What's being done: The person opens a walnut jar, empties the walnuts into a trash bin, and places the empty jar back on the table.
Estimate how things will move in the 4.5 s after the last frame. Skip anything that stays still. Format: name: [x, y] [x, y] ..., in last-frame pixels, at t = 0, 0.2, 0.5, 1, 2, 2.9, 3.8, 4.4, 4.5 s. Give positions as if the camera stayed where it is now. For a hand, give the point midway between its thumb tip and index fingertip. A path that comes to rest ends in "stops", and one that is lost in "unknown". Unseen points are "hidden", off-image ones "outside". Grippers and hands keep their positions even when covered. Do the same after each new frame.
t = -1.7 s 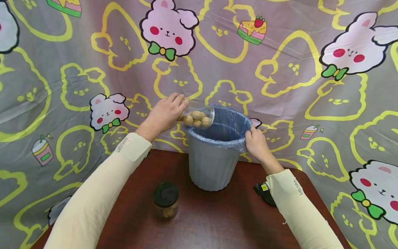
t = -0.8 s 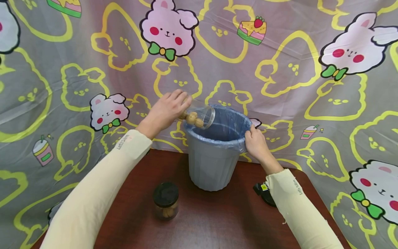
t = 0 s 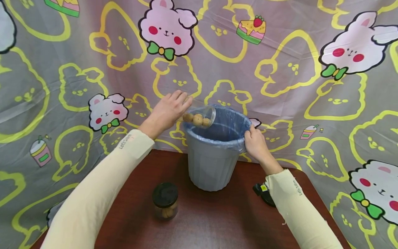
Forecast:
clear plastic jar: [197, 113] [196, 113] [196, 112] [199, 113] [202, 116] [215, 110] [210, 120] [219, 115] [219, 112]
left hand: [185, 105] [185, 105] [185, 104] [189, 103] [196, 104] [203, 108] [211, 106] [220, 102] [219, 100]

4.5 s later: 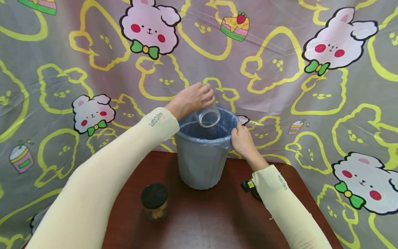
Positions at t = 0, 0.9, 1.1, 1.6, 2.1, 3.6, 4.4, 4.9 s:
clear plastic jar: [205, 111] [186, 112] [188, 112] [197, 120] [203, 114] [179, 100] [151, 123] [142, 140]
left hand: [204, 98] [183, 101] [183, 101] [193, 106] [198, 102] [171, 112] [149, 135] [141, 151]

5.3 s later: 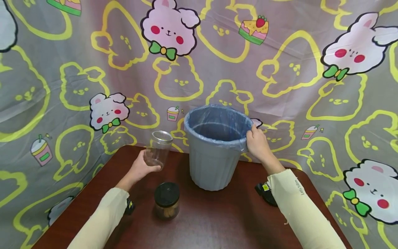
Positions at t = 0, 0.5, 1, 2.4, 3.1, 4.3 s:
clear plastic jar: [159, 149] [159, 154] [160, 158] [156, 162] [154, 161] [154, 158]
left hand: [155, 159] [154, 163] [155, 167] [153, 173] [153, 171] [152, 169]

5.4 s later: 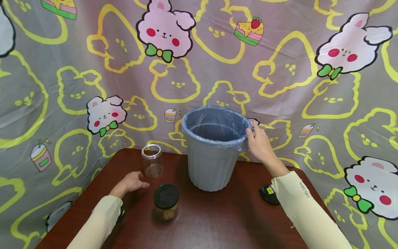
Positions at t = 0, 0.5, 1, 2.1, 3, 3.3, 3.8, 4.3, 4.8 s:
clear plastic jar with walnuts: [167, 206] [167, 206] [167, 206] [167, 206] [168, 207] [171, 205] [174, 204] [177, 203] [180, 203]
black jar lid: [166, 196] [166, 196] [166, 196] [167, 196] [168, 196] [174, 196] [178, 196] [182, 195] [186, 195]
left hand: [144, 182] [153, 190] [158, 197] [164, 210] [167, 206] [170, 206] [173, 206] [174, 206] [177, 206]
right hand: [251, 124] [250, 141] [244, 163] [205, 189] [191, 193] [189, 193] [188, 194] stops

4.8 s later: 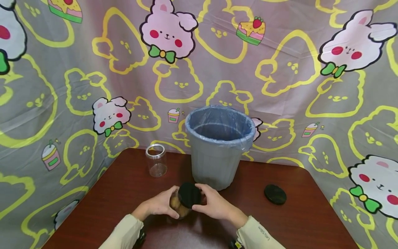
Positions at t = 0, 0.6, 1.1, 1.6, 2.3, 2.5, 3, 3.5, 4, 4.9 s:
clear plastic jar with walnuts: [183, 202] [189, 200] [196, 199] [202, 197] [209, 195] [210, 196] [211, 198] [209, 202] [210, 203] [211, 195]
black jar lid: [190, 194] [197, 192] [204, 191] [209, 188] [218, 185] [219, 185] [219, 187] [220, 190] [221, 191] [221, 185]
left hand: [181, 205] [187, 203] [194, 204] [200, 201] [209, 201] [210, 201] [212, 203] [211, 207] [210, 207] [212, 199]
right hand: [193, 196] [199, 193] [203, 190] [208, 186] [213, 183] [214, 185] [215, 186] [214, 190] [215, 189] [218, 182]

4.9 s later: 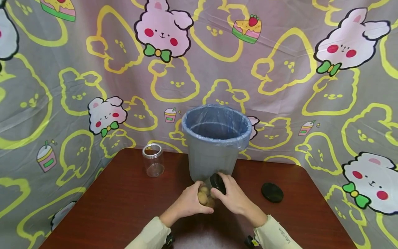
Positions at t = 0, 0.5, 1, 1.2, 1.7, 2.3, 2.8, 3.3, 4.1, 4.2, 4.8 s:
clear plastic jar with walnuts: [208, 194] [208, 197] [207, 198] [207, 199] [207, 201] [207, 196] [208, 194] [207, 196] [209, 193] [208, 194] [208, 197]
left hand: [209, 198] [208, 202] [208, 203] [208, 204] [207, 206] [208, 200] [209, 197] [209, 201] [210, 197] [210, 198] [209, 201]
right hand: [215, 181] [213, 186] [212, 187] [212, 188] [211, 190] [212, 186] [213, 181] [212, 184] [215, 180] [215, 181] [214, 185]

